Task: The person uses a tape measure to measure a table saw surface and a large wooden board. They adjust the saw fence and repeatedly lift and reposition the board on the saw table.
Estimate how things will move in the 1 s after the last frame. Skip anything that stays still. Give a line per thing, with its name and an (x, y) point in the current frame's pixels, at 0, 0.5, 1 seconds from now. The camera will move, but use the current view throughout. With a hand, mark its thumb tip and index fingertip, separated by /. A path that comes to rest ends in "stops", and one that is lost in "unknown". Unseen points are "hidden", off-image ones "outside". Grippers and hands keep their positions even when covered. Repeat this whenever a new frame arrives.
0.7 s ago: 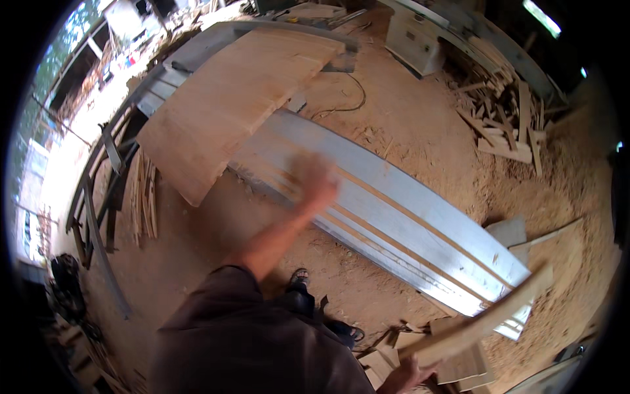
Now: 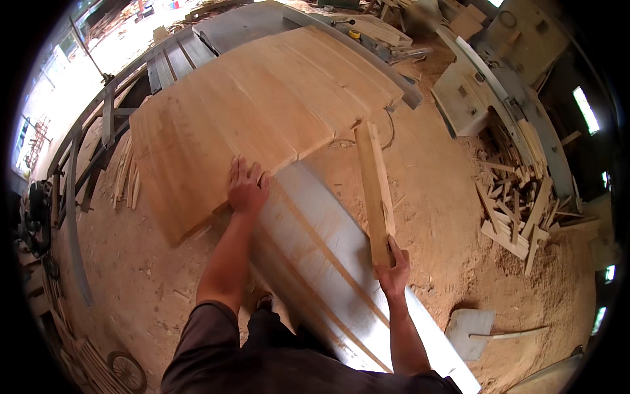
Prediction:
large wooden board: (258, 113) (263, 110) (246, 109)
long narrow wooden stick: (376, 195) (385, 188) (379, 181)
right hand: (379, 263)/(391, 238) (394, 259)/(402, 235) (389, 249)/(396, 225)

